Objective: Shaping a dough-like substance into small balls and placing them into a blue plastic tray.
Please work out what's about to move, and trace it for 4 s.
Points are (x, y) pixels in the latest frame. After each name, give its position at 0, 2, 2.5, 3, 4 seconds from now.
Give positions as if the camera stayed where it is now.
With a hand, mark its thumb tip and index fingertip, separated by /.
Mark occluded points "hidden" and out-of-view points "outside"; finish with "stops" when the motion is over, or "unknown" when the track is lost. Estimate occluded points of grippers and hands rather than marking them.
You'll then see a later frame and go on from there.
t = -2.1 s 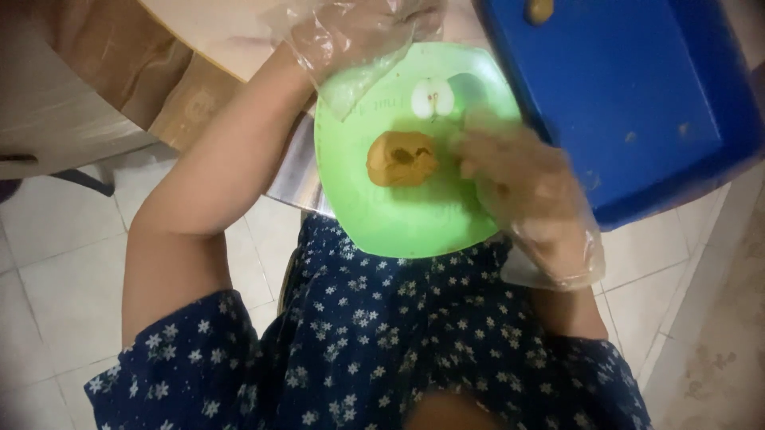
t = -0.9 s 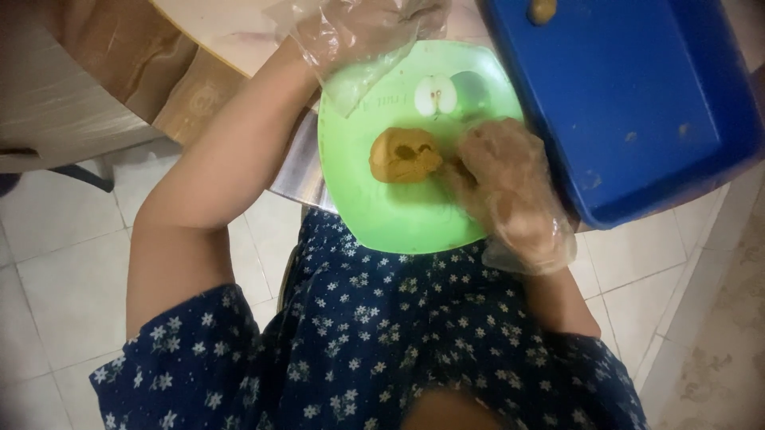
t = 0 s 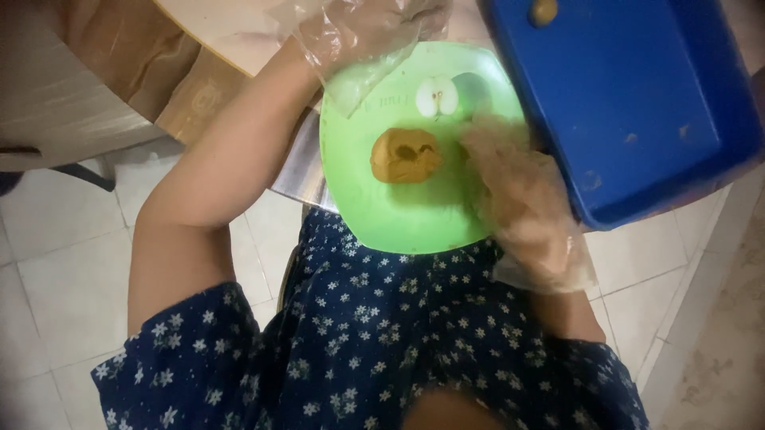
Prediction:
left hand: (443, 15)/(434, 35) (446, 8)/(430, 41) (443, 8)/(442, 21) (444, 9)/outside (441, 10)/(421, 27)
right hand: (487, 122)/(493, 109) (452, 130)/(447, 123) (446, 176)/(439, 146) (505, 114)/(456, 119) (454, 173)/(438, 144)

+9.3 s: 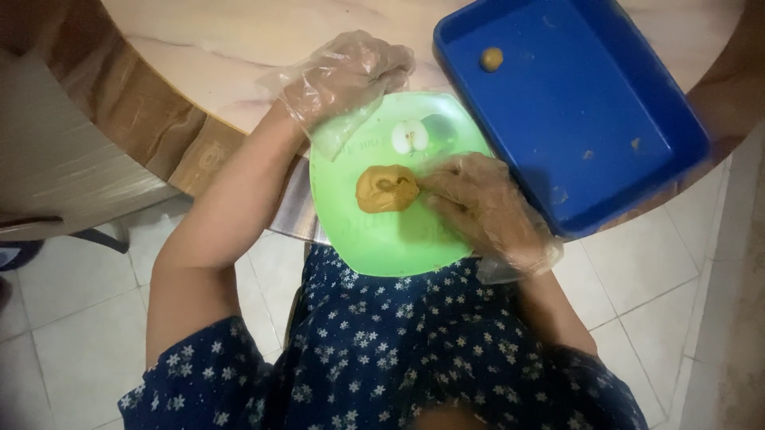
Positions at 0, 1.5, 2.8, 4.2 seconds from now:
left hand: (400, 70)/(396, 84) (416, 93)/(392, 104) (414, 88)/(400, 100) (423, 86)/(411, 98)
right hand: (427, 201)/(411, 177) (450, 188)/(432, 196) (433, 201)/(417, 182) (447, 191)/(428, 171)

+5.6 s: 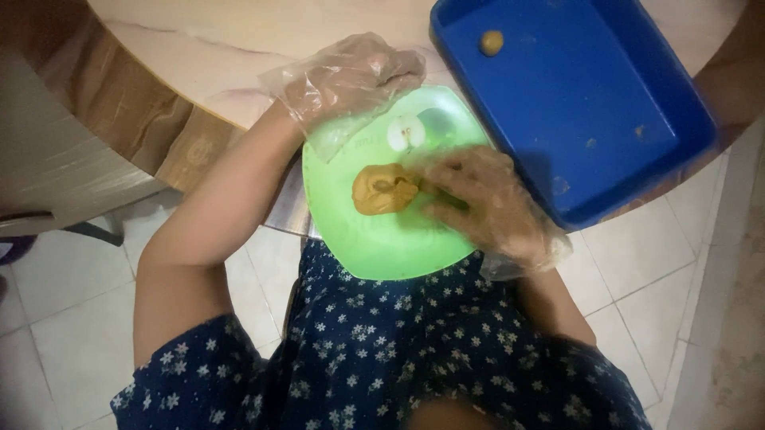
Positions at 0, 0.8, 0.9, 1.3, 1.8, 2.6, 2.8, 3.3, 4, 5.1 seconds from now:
right hand: (418, 219)/(406, 167) (428, 199)/(410, 168) (426, 200)/(411, 172) (442, 189)/(426, 177) (427, 193)/(421, 173) (451, 176)/(430, 155) (443, 181)/(427, 153) (428, 192)/(418, 167) (445, 178)/(420, 161) (457, 182)/(423, 166)

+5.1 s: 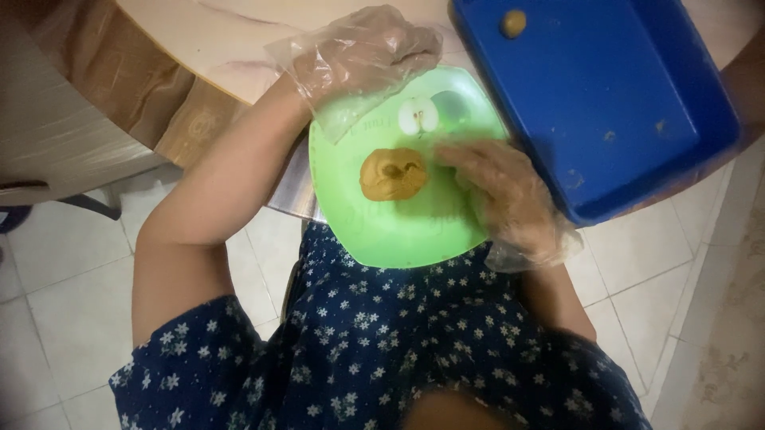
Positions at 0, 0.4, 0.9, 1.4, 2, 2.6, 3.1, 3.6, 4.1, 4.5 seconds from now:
right hand: (471, 172)/(437, 153) (440, 195)/(424, 155) (439, 187)/(433, 156) (441, 168)/(424, 183) (438, 190)/(429, 159) (441, 191)/(433, 161) (446, 169)/(436, 178) (444, 186)/(433, 164) (443, 187)/(433, 162) (458, 170)/(439, 156)

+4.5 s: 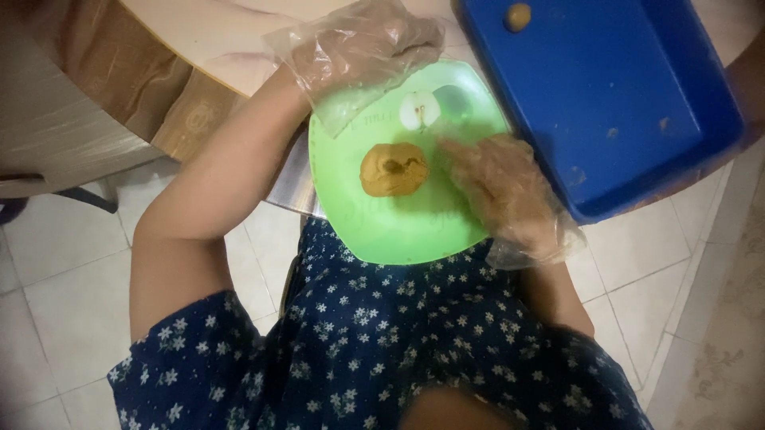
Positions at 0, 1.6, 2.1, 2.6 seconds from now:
left hand: (432, 48)/(416, 62) (432, 54)/(420, 68) (428, 61)/(413, 72) (431, 65)/(420, 74)
right hand: (460, 167)/(440, 153) (486, 144)/(442, 135) (452, 176)/(448, 149) (439, 196)/(439, 163)

